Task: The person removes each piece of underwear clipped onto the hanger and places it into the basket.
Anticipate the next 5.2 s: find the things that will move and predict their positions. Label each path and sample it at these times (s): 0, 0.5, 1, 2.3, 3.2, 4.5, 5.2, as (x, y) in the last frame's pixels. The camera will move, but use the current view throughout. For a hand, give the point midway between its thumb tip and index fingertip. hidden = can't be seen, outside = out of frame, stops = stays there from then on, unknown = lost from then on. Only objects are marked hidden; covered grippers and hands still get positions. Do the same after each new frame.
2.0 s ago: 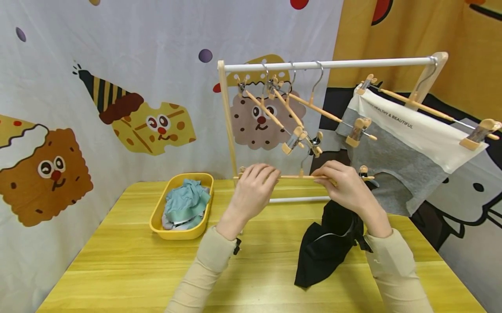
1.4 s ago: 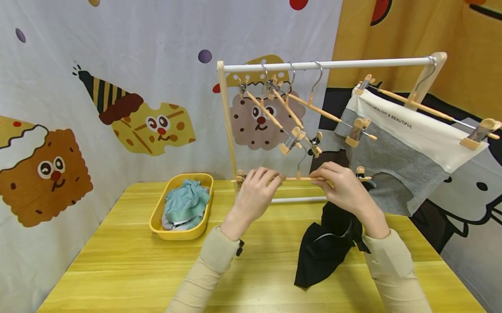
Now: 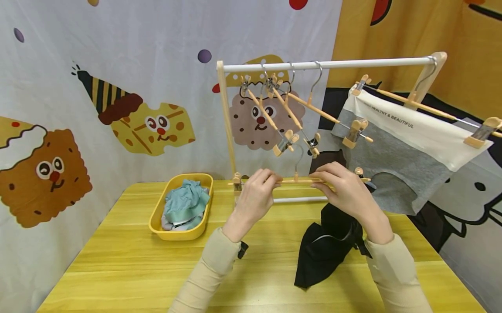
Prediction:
right hand: (314, 182) (339, 171) (346, 170) (350, 172) (346, 171) (320, 174) (311, 177)

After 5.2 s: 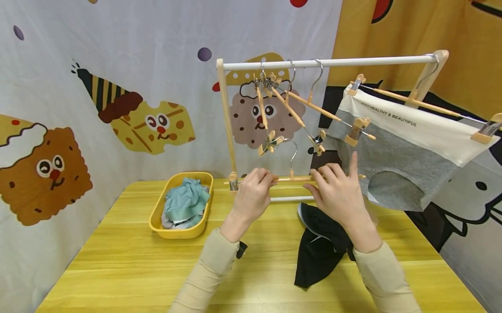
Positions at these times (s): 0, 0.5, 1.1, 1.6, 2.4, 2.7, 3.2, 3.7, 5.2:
black underwear: (322, 243) (322, 243) (322, 243) (322, 243) (322, 243) (327, 247) (327, 246) (324, 248) (249, 226)
wooden clip hanger: (293, 178) (291, 179) (294, 181) (296, 178) (298, 179) (299, 178) (299, 178) (303, 179) (308, 180)
left hand: (277, 179) (277, 180) (281, 183) (291, 193) (332, 243) (336, 248) (334, 245) (323, 245) (245, 225)
right hand: (311, 176) (305, 180) (308, 182) (311, 180) (313, 180) (314, 180) (314, 181) (318, 182) (323, 182)

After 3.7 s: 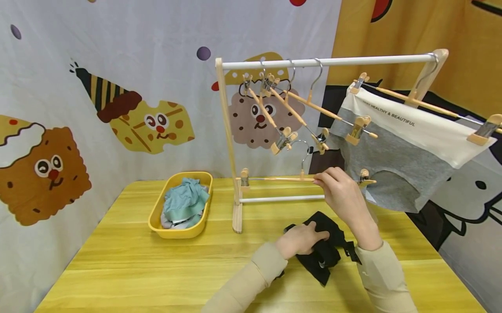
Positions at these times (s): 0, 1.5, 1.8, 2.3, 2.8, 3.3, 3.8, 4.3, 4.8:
black underwear: (323, 248) (249, 226) (224, 206) (188, 188) (188, 199) (187, 199) (184, 197) (182, 197) (179, 193)
wooden clip hanger: (303, 178) (307, 180) (307, 180) (308, 180) (308, 181) (308, 181) (308, 182) (308, 181) (316, 176)
left hand: (323, 244) (244, 224) (217, 205) (179, 188) (183, 203) (191, 204) (183, 208) (185, 210) (200, 203)
right hand: (318, 181) (323, 182) (322, 183) (323, 183) (323, 184) (323, 185) (322, 186) (324, 185) (331, 180)

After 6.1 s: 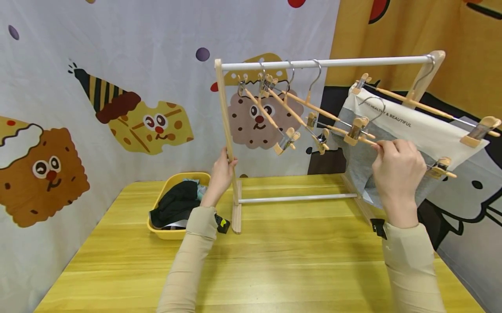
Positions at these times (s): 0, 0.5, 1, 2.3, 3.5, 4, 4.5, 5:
gray underwear with white waistband: (420, 143) (420, 143) (420, 143) (420, 143) (420, 143) (387, 153) (385, 153) (381, 157)
wooden clip hanger: (366, 140) (372, 101) (353, 95) (332, 105) stops
right hand: (382, 140) (391, 99) (369, 91) (334, 113) (413, 104) (432, 100) (436, 95) (430, 102)

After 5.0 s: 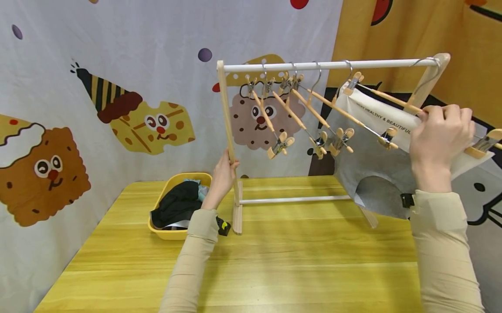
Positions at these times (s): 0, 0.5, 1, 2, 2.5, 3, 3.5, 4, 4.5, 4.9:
gray underwear with white waistband: (386, 158) (373, 174) (362, 181) (339, 192) (330, 195) (319, 199) (307, 203) (302, 204) stops
wooden clip hanger: (409, 107) (392, 123) (378, 134) (346, 148) (335, 153) (321, 161) (309, 168) (303, 171) stops
left hand: (236, 155) (237, 155) (237, 155) (234, 156) (237, 158) (252, 157) (248, 153) (247, 156) stops
right hand: (433, 104) (413, 123) (403, 138) (366, 151) (353, 156) (336, 164) (324, 170) (318, 171) stops

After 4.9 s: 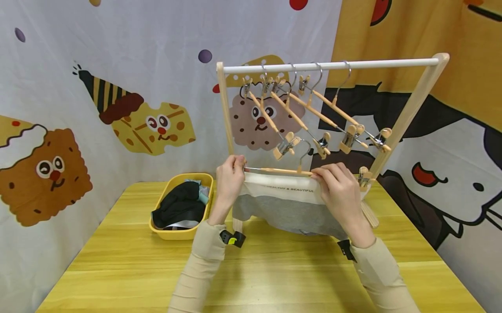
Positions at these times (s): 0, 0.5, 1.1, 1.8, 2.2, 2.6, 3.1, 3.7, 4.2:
gray underwear with white waistband: (296, 204) (296, 204) (294, 205) (312, 236) stops
wooden clip hanger: (299, 171) (298, 172) (297, 173) (297, 172) (296, 173) (296, 173) (294, 175) (292, 176) (287, 176)
left hand: (245, 158) (245, 159) (243, 159) (244, 161) (244, 157) (262, 166) (283, 177) (279, 178) (270, 177)
right hand: (315, 172) (313, 173) (312, 174) (312, 173) (312, 173) (311, 174) (308, 176) (308, 176) (335, 167)

